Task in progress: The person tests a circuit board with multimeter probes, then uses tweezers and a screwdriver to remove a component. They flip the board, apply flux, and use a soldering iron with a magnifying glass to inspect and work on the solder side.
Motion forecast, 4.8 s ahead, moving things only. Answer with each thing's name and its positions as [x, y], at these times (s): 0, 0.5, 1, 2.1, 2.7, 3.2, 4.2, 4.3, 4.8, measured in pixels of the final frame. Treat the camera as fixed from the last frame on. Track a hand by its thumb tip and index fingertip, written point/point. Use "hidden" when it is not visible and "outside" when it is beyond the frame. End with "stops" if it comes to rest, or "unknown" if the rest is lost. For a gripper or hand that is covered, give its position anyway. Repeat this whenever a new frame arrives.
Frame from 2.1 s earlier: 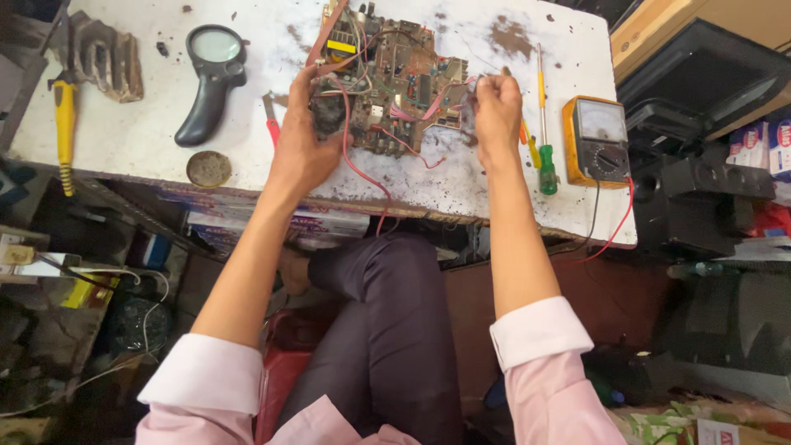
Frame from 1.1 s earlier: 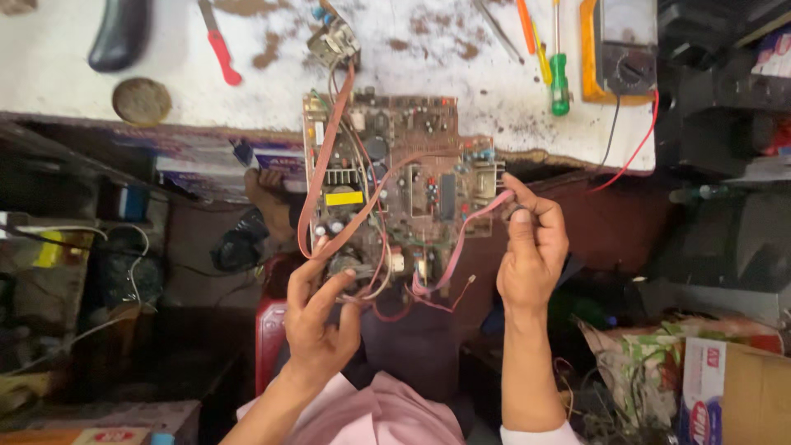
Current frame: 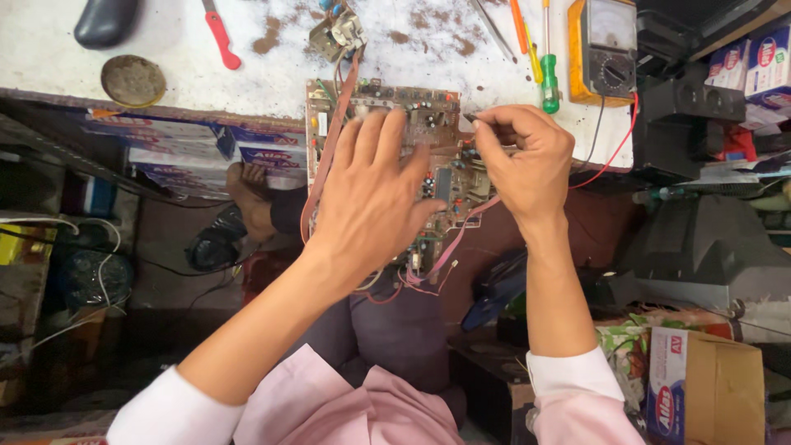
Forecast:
metal tweezers: [493, 30] [493, 30] [493, 30] [493, 30] [493, 30] [474, 3] [471, 134] [473, 132] [474, 128]
small black chip: [470, 117] [461, 125] [428, 119] hidden hidden hidden hidden hidden hidden
left hand: [435, 209]/[420, 146] [449, 191]/[420, 120] [431, 183]/[409, 146] [427, 181]/[400, 142] [414, 127]/[411, 103] [415, 122]/[408, 98] [409, 123]/[411, 97] stops
right hand: [482, 124]/[485, 114] [473, 130]/[476, 120] [439, 127]/[441, 116] [430, 122]/[433, 115] [439, 126]/[441, 115] [487, 20]/[493, 19] [454, 128]/[459, 120] stops

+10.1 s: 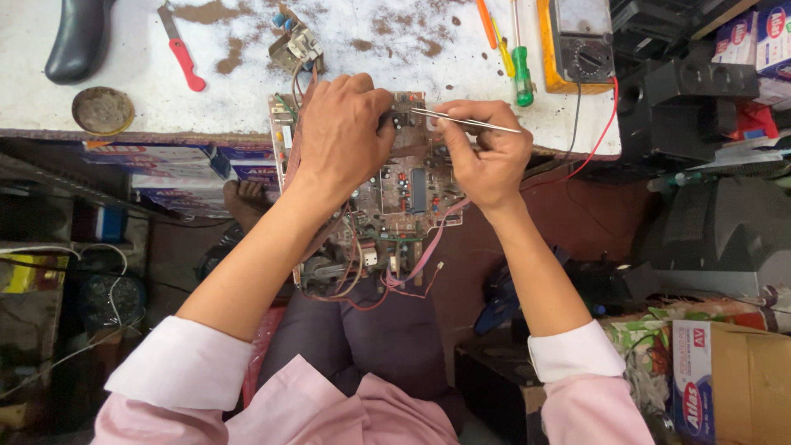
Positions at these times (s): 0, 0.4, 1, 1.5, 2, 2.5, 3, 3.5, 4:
metal tweezers: [465, 121] [440, 137] [440, 135] [442, 138] [440, 138] [443, 142] [484, 160] [533, 68] [433, 21]
right hand: [441, 123]/[450, 114] [423, 133]/[427, 125] [423, 129]/[428, 124] [426, 131]/[432, 124] [422, 133]/[425, 125] [428, 138]/[433, 129] [463, 155]/[476, 147] [503, 62]/[506, 65] [433, 49]/[456, 47]

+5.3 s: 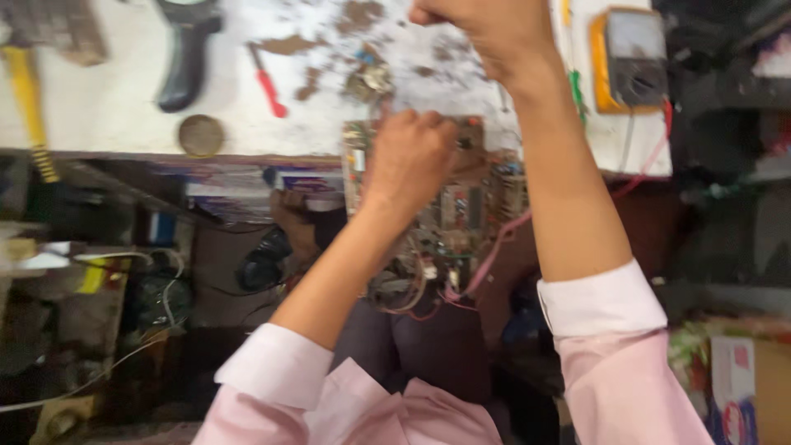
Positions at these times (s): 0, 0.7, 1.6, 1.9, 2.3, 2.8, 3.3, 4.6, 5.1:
long green-handled screwdriver: [572, 64] [572, 64] [572, 64] [572, 64] [572, 64] [572, 64] [571, 39] [494, 279] [492, 294]
left hand: [446, 149]/[442, 145] [438, 142]/[426, 146] [441, 142]/[431, 143] [434, 151]/[438, 135] [442, 152]/[444, 127] [462, 174]/[464, 177] [449, 163]/[455, 155] [438, 166]/[445, 170] [445, 179]/[453, 183]
right hand: [443, 6]/[453, 13] [474, 160]/[474, 154] [454, 146]/[454, 136] [457, 149]/[457, 140] [470, 159]/[471, 148] [475, 189]/[482, 175] [569, 75]/[588, 71] [517, 358]/[514, 328] [503, 363]/[505, 339]

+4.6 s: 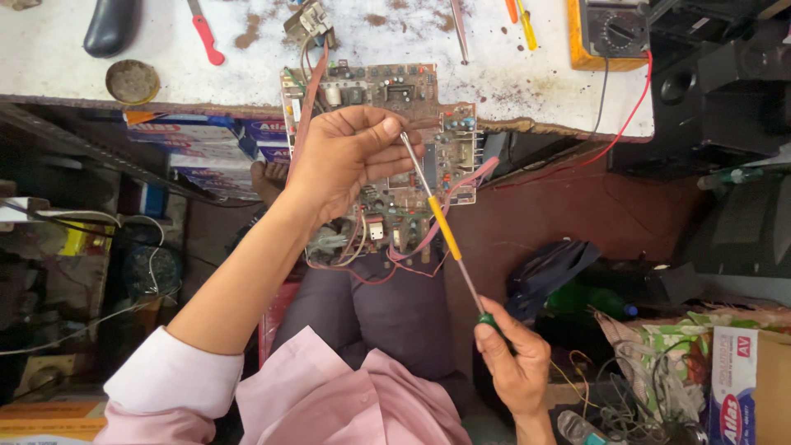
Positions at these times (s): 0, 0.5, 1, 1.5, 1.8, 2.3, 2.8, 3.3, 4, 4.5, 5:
long green-handled screwdriver: [452, 245] [447, 260] [439, 267] [438, 243] [431, 232] [429, 223] [426, 224] [426, 222] stops
left hand: [391, 121]/[400, 126] [401, 137]/[410, 142] [417, 196]/[429, 193] [421, 200]/[429, 196] [379, 129]/[378, 120] [388, 112]/[388, 79] [386, 107]/[382, 79] [384, 105]/[386, 76] [390, 98]/[381, 86] [395, 98]/[381, 101] [394, 99]/[382, 99]
right hand: [483, 331]/[483, 301] [467, 336]/[471, 311] [448, 347]/[458, 318] [447, 319]/[456, 290] [442, 308]/[449, 278] [437, 297]/[445, 269] [435, 299]/[443, 271] [435, 297]/[442, 269] [435, 295]/[444, 267] stops

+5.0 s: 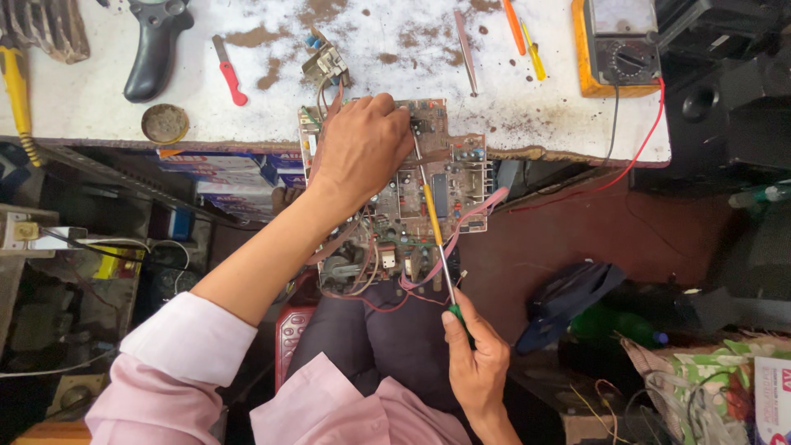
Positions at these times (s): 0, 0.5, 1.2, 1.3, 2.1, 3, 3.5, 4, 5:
left hand: [407, 131]/[395, 132] [403, 131]/[400, 115] [403, 134]/[394, 120] [404, 133]/[397, 119] [407, 132]/[397, 125] [407, 131]/[399, 126] [407, 131]/[399, 125] [404, 130]/[405, 118] [405, 131]/[407, 116]
right hand: [447, 316]/[456, 287] [448, 313]/[457, 288] [449, 310]/[460, 284] [448, 309]/[458, 284] [445, 314]/[451, 286] [451, 314]/[452, 287] [452, 312]/[447, 298] [444, 306]/[457, 312] [446, 308]/[458, 306]

